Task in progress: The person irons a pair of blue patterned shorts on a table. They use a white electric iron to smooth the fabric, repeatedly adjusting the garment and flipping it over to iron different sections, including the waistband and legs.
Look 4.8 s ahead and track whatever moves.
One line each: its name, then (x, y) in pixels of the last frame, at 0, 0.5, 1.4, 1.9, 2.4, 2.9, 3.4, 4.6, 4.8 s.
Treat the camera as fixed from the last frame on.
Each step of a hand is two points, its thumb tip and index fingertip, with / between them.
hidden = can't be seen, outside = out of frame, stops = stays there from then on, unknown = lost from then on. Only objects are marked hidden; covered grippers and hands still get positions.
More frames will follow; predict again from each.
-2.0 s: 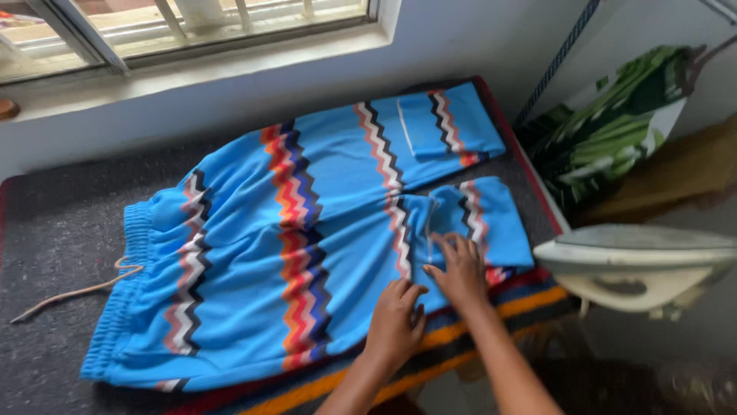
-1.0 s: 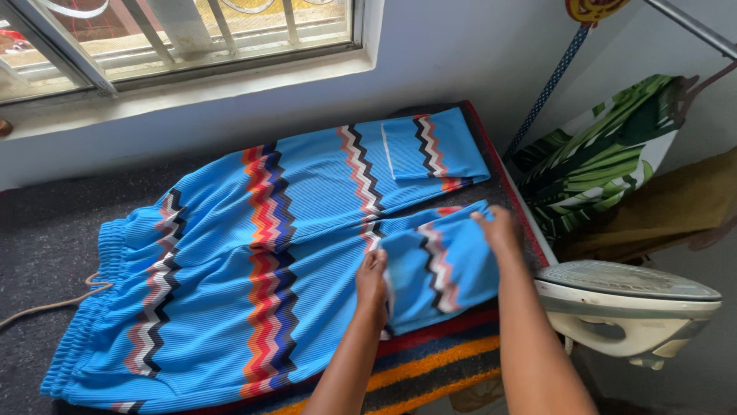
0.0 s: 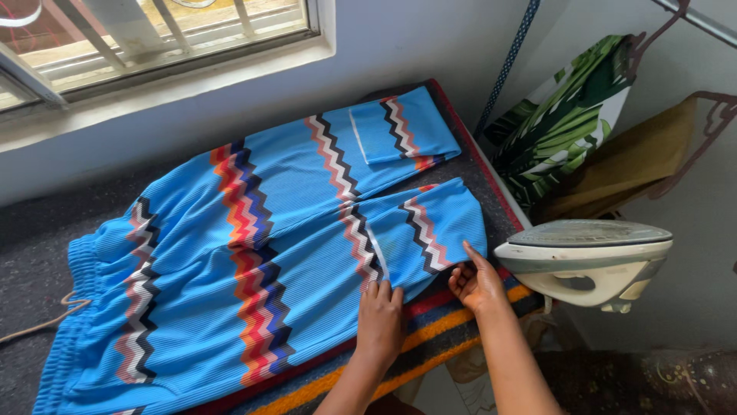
blue zigzag-patterned pants: (253, 259) (256, 256) (255, 249) (245, 256) (245, 256) (258, 264) (260, 236) stops
white electric iron: (587, 261) (587, 261) (587, 261) (509, 267) (441, 273) (382, 279) (397, 293) (346, 280) (339, 280)
left hand: (394, 311)/(397, 296) (412, 300)/(404, 298) (378, 233)/(366, 216) (439, 260)/(430, 248) (334, 294)/(328, 286) (238, 272)/(246, 267) (260, 222)/(265, 218) (233, 241)/(224, 227) (200, 316)/(187, 298)
right hand: (467, 242)/(467, 254) (484, 272)/(503, 269) (595, 253)/(615, 233) unknown

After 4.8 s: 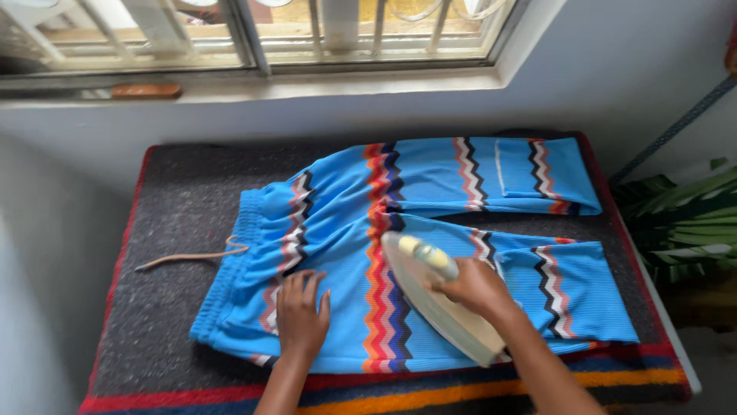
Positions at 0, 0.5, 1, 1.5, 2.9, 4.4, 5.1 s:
white electric iron: (440, 295) (396, 304) (352, 310) (344, 323) (393, 355) (387, 347) (333, 316)
left hand: (329, 291)/(322, 271) (301, 321)/(291, 299) (231, 293)/(210, 282) (235, 262)/(214, 255) (257, 341)/(260, 341) (256, 328)/(246, 314) (238, 328)/(216, 313)
right hand: (428, 294)/(446, 284) (382, 309)/(395, 284) (333, 315)/(347, 289) (342, 341)/(338, 313) (384, 370)/(388, 339) (393, 359)/(385, 334) (313, 325)/(332, 299)

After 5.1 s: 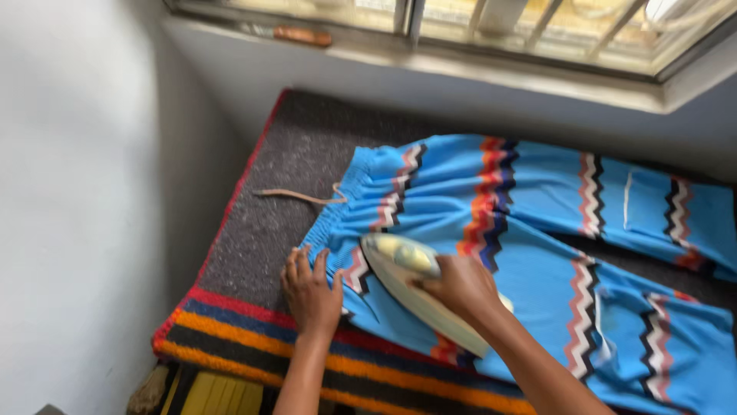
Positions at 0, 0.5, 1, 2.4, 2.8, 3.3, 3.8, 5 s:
blue zigzag-patterned pants: (484, 228) (484, 228) (484, 228) (487, 217) (491, 215) (497, 219) (488, 222) (494, 235)
white electric iron: (428, 288) (403, 277) (482, 311) (442, 259) (440, 253) (423, 254) (428, 282) (476, 373)
left hand: (335, 268)/(320, 248) (312, 273)/(307, 246) (314, 265)/(308, 243) (363, 198)/(349, 195) (354, 178)/(341, 165) (331, 184)/(308, 182) (317, 224)/(302, 233) (383, 279)/(378, 244)
right hand: (410, 290)/(430, 272) (388, 285)/(401, 263) (468, 319)/(472, 291) (422, 261)/(439, 249) (417, 242)/(442, 234) (404, 258)/(418, 240) (419, 286)/(434, 267) (467, 410)/(471, 373)

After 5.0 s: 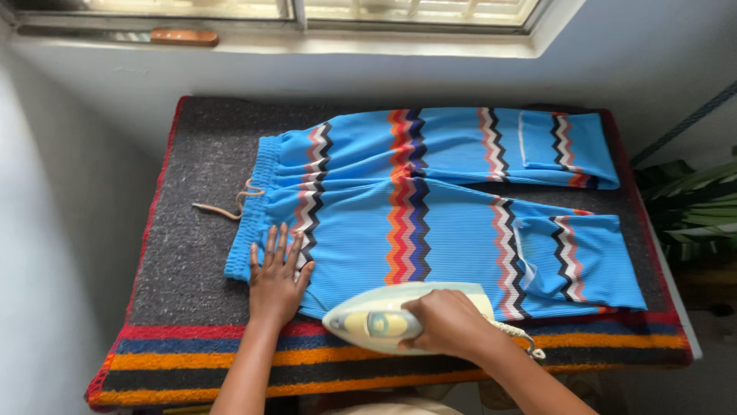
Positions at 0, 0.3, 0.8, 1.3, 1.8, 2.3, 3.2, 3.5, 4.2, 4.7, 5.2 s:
blue zigzag-patterned pants: (407, 202) (407, 202) (407, 202) (407, 202) (407, 202) (404, 198) (392, 220) (398, 216) (395, 222) (396, 228) (397, 214)
white electric iron: (409, 318) (447, 329) (475, 254) (473, 264) (495, 308) (528, 281) (410, 163) (394, 162) (391, 175) (369, 179) (340, 158)
left hand: (313, 263)/(300, 232) (326, 255)/(314, 226) (372, 248)/(349, 214) (367, 251)/(344, 217) (387, 221)/(392, 202) (401, 190)/(403, 178) (308, 186)/(311, 205) (310, 201)/(309, 202) (306, 203)/(306, 204) (309, 203)/(308, 205) (312, 203)/(310, 206)
right hand: (407, 352)/(406, 320) (429, 324)/(445, 308) (466, 224)/(482, 236) (466, 233)/(486, 235) (485, 283)/(501, 287) (529, 270)/(543, 281) (404, 169)/(409, 151) (379, 162)/(385, 145) (378, 175)/(388, 160) (350, 169)/(362, 159) (326, 153)/(336, 140)

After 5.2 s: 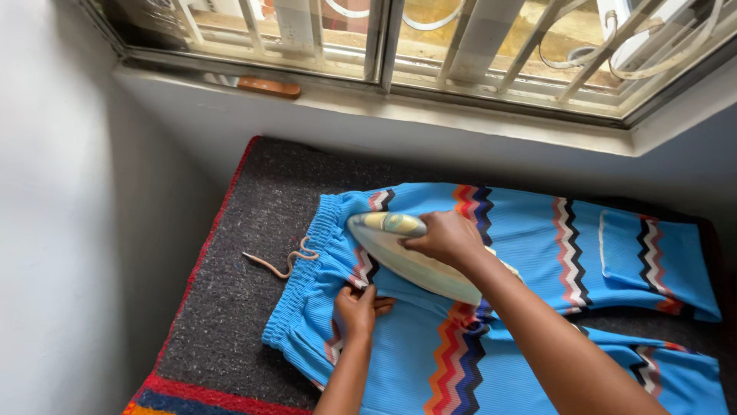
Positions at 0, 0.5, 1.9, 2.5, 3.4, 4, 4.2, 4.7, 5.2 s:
white electric iron: (417, 254) (484, 266) (504, 263) (502, 251) (533, 250) (578, 249) (595, 271) (577, 267) (524, 262)
left hand: (373, 284)/(369, 285) (377, 283)/(374, 283) (385, 199)/(386, 174) (386, 207)/(374, 184) (382, 195)/(386, 180) (440, 230)/(426, 193) (439, 231)/(425, 194) (370, 246)/(363, 226) (307, 298)/(287, 298)
right hand: (403, 248)/(414, 231) (470, 257)/(488, 245) (498, 265)/(502, 243) (493, 244)/(507, 228) (525, 216)/(546, 232) (576, 213)/(601, 231) (592, 232)/(615, 257) (573, 239)/(591, 247) (507, 244)/(527, 241)

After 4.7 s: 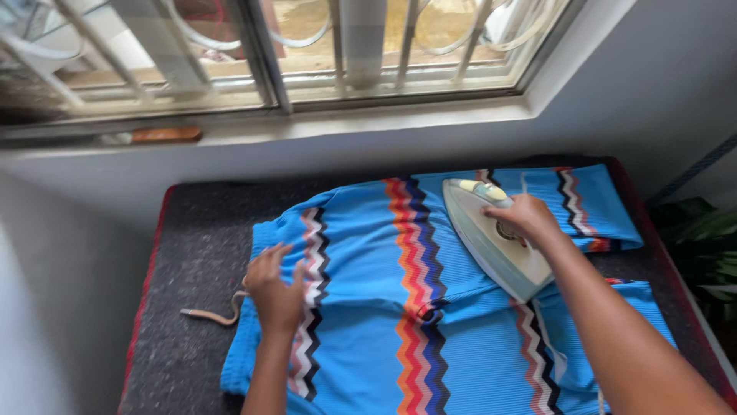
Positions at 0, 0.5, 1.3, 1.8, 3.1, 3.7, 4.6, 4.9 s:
blue zigzag-patterned pants: (423, 303) (419, 305) (414, 308) (413, 312) (405, 299) stops
white electric iron: (495, 236) (445, 244) (342, 280) (359, 270) (367, 258) (371, 253) (391, 254) (445, 235)
left hand: (301, 266)/(290, 248) (253, 333)/(233, 339) (247, 339)/(232, 338) (247, 280)/(227, 282) (148, 284)/(146, 277) (77, 290)/(68, 286) (302, 318)/(277, 286) (298, 316)/(279, 285)
right hand: (485, 213)/(503, 216) (426, 232)/(446, 224) (332, 282)/(338, 259) (344, 265)/(354, 244) (357, 259)/(363, 236) (359, 249)/(370, 225) (382, 254)/(390, 236) (427, 224)/(444, 216)

